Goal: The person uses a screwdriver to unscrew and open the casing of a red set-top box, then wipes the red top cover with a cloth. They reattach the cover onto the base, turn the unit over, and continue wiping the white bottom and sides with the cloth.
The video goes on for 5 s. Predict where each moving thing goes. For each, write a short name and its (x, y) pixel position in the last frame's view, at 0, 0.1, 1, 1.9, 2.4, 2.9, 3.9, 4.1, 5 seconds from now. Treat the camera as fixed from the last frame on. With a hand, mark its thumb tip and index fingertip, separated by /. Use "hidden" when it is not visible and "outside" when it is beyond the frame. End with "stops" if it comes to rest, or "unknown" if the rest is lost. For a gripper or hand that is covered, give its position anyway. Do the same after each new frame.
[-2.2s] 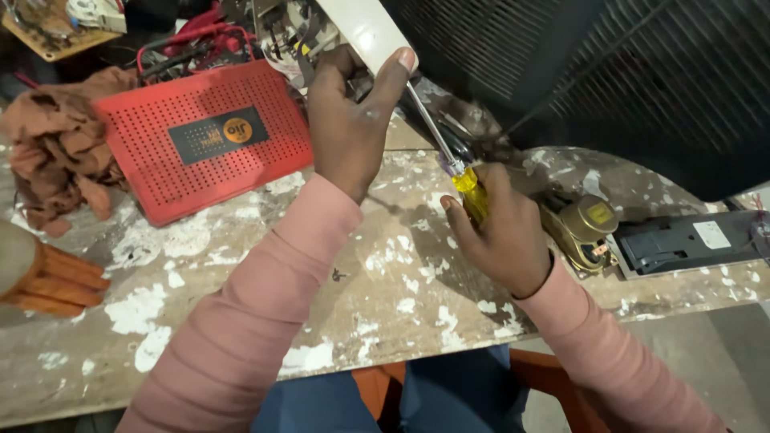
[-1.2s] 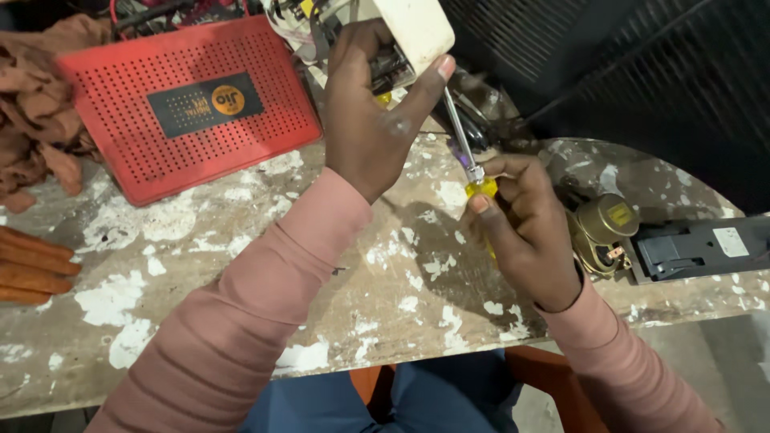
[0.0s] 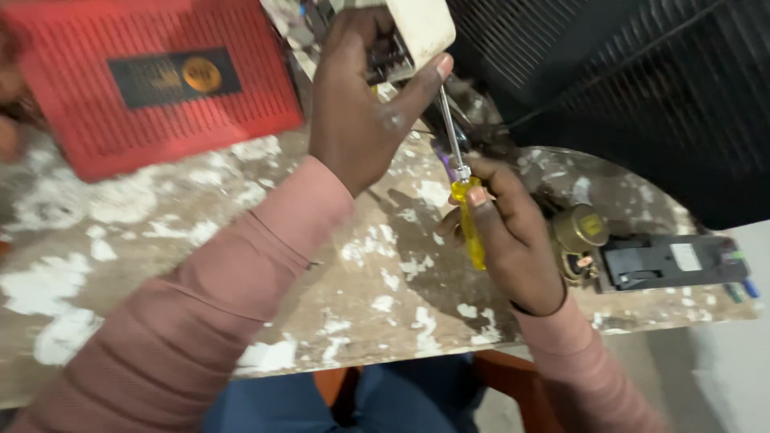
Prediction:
red perforated Jio top cover: (162, 77) (162, 77) (162, 77) (162, 77) (162, 77) (162, 77) (162, 77) (162, 77) (188, 235)
white set-top box base with circuit boards: (391, 24) (410, 25) (326, 84) (310, 13) (302, 8) (374, 17) (395, 65) (393, 72) (394, 92)
yellow-handled screwdriver: (462, 173) (476, 171) (436, 208) (459, 211) (411, 218) (413, 220) (429, 235) stops
left hand: (450, 59)/(416, 19) (451, 68)/(414, 29) (378, 121)/(335, 79) (377, 104)/(351, 56) (362, 101)/(345, 48) (414, 147)/(445, 92) (415, 177)/(437, 145) (416, 193)/(450, 147) (163, 43)/(121, 117)
right hand: (476, 194)/(462, 168) (462, 210)/(470, 182) (411, 234)/(405, 215) (435, 226)/(434, 191) (410, 255)/(394, 200) (418, 247)/(409, 201) (467, 138)/(464, 106) (478, 137)/(469, 111) (492, 144)/(468, 115)

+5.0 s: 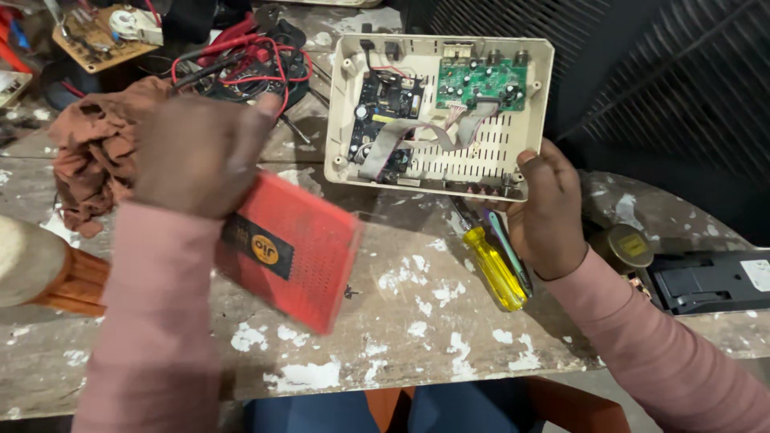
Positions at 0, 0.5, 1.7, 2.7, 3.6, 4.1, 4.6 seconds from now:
red perforated Jio top cover: (274, 248) (64, 72) (108, 109) (214, 72) outside outside (75, 74)
white set-top box base with circuit boards: (436, 118) (397, 161) (339, 225) (334, 237) stops
orange-brown cloth: (99, 150) (99, 150) (99, 150) (99, 150) (59, 54) outside outside
left hand: (269, 102)/(238, 156) outside (137, 29)/(152, 60) (72, 43)/(150, 15) outside outside/(17, 54) (43, 8)/(101, 45)
right hand: (525, 153)/(502, 130) (493, 182)/(466, 163) (423, 243)/(425, 231) (409, 214)/(406, 184) (131, 117)/(108, 102) (1, 7)/outside outside

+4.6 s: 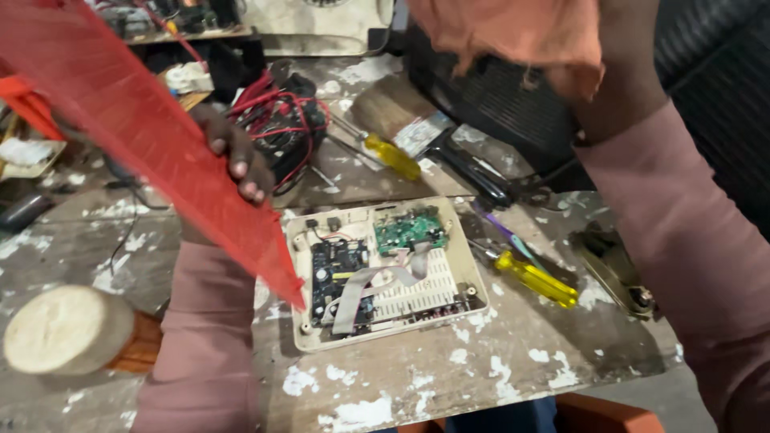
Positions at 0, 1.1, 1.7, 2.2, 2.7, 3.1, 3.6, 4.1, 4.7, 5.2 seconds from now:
red perforated Jio top cover: (138, 144) (387, 82) (420, 123) (408, 125) (411, 132) (415, 134) (417, 140) (421, 144) (431, 156) (432, 161)
orange-brown cloth: (511, 30) (500, 124) (471, 163) (466, 169) (475, 158) (483, 178) (473, 191) (488, 178) (506, 163) (508, 168)
left hand: (176, 109)/(219, 133) (344, 97)/(344, 80) (367, 109)/(387, 98) (360, 104)/(380, 90) (359, 106)/(380, 96) (366, 109)/(386, 99) (370, 112)/(388, 100) (375, 115)/(391, 96) (386, 126)/(404, 110) (388, 129)/(407, 110)
right hand: outside (503, 148)/(520, 131) (459, 201)/(467, 151) (465, 201)/(476, 160) (479, 191)/(477, 160) (463, 197)/(481, 147) (466, 194)/(472, 164) (476, 182)/(487, 153) (492, 168)/(503, 139) (497, 170)/(508, 140)

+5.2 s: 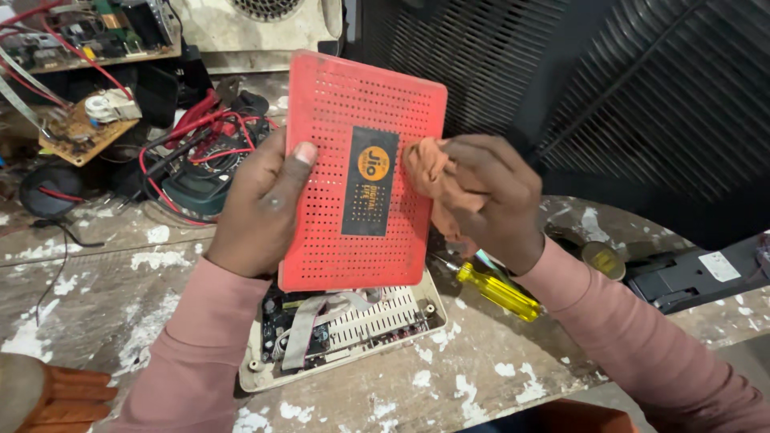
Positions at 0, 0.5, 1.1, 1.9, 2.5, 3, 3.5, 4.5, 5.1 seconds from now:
red perforated Jio top cover: (363, 178) (361, 170) (362, 169) (353, 155) (374, 176) (332, 143) (353, 169) stops
orange-brown cloth: (438, 183) (438, 189) (442, 184) (442, 181) (458, 172) (426, 203) (424, 223) (428, 214) (436, 206)
left hand: (309, 147)/(332, 126) (303, 144)/(325, 123) (299, 142)/(323, 123) (285, 133)/(304, 111) (317, 148)/(342, 135) (265, 123)/(290, 104) (296, 137)/(320, 128) (290, 136)/(314, 129) (288, 133)/(311, 123)
right hand: (437, 182)/(443, 151) (439, 186)/(445, 153) (442, 182)/(450, 148) (440, 180)/(451, 145) (456, 166)/(467, 134) (431, 197)/(435, 166) (418, 213)/(428, 186) (416, 209)/(429, 176) (421, 207)/(438, 174)

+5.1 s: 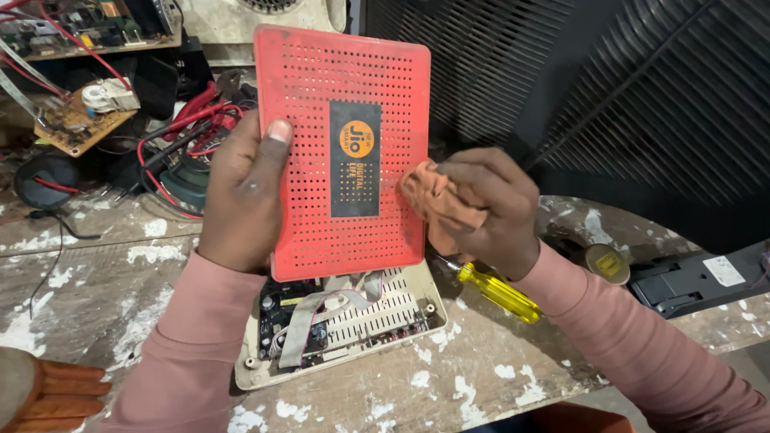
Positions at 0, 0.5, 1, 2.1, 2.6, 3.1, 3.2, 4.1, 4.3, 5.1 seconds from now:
red perforated Jio top cover: (349, 156) (332, 141) (313, 114) (320, 105) (318, 112) (311, 111) (309, 110) (311, 111) (316, 116) (317, 124)
orange-brown cloth: (437, 202) (435, 199) (447, 178) (439, 183) (444, 183) (403, 223) (402, 228) (406, 230) (430, 194) (441, 184)
left hand: (284, 124)/(308, 114) (259, 115)/(287, 98) (253, 117)/(261, 85) (334, 179)/(325, 134) (348, 185)/(351, 154) (342, 181)/(347, 151) (339, 181)/(346, 148) (340, 182)/(342, 143) (345, 186)/(352, 156) (344, 187)/(353, 143)
right hand: (421, 203)/(439, 169) (422, 202)/(437, 172) (442, 171)/(455, 141) (431, 173)/(456, 130) (441, 173)/(461, 142) (397, 234)/(400, 196) (393, 248)/(394, 204) (398, 233)/(398, 201) (427, 186)/(429, 153) (439, 177)/(446, 150)

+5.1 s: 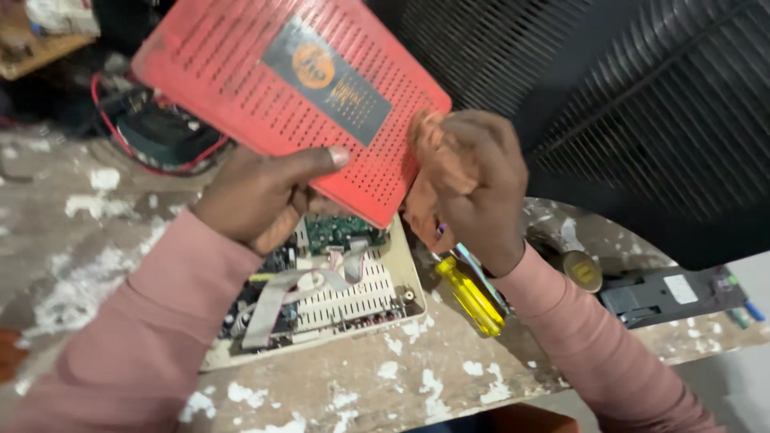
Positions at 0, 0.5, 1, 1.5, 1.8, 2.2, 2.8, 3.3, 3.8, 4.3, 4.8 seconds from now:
red perforated Jio top cover: (313, 82) (332, 93) (342, 91) (334, 95) (338, 98) (336, 95) (336, 94) (332, 92) (330, 87) stops
orange-brown cloth: (436, 168) (409, 201) (440, 164) (422, 182) (405, 187) (433, 167) (437, 165) (420, 181) (428, 178) (420, 181) (408, 185)
left hand: (336, 156)/(349, 111) (344, 150)/(358, 119) (351, 161)/(368, 135) (350, 174)/(362, 144) (352, 180)/(364, 162) (347, 180)/(356, 156) (347, 175)/(358, 149) (346, 173)/(355, 150) (345, 167)/(354, 146) stops
right hand: (434, 162)/(446, 133) (403, 189)/(413, 166) (433, 154)/(446, 131) (414, 171)/(427, 141) (401, 185)/(411, 156) (425, 166)/(436, 127) (427, 162)/(439, 126) (411, 177)/(421, 142) (419, 171)/(431, 133) (417, 179)/(423, 137) (406, 187)/(412, 148)

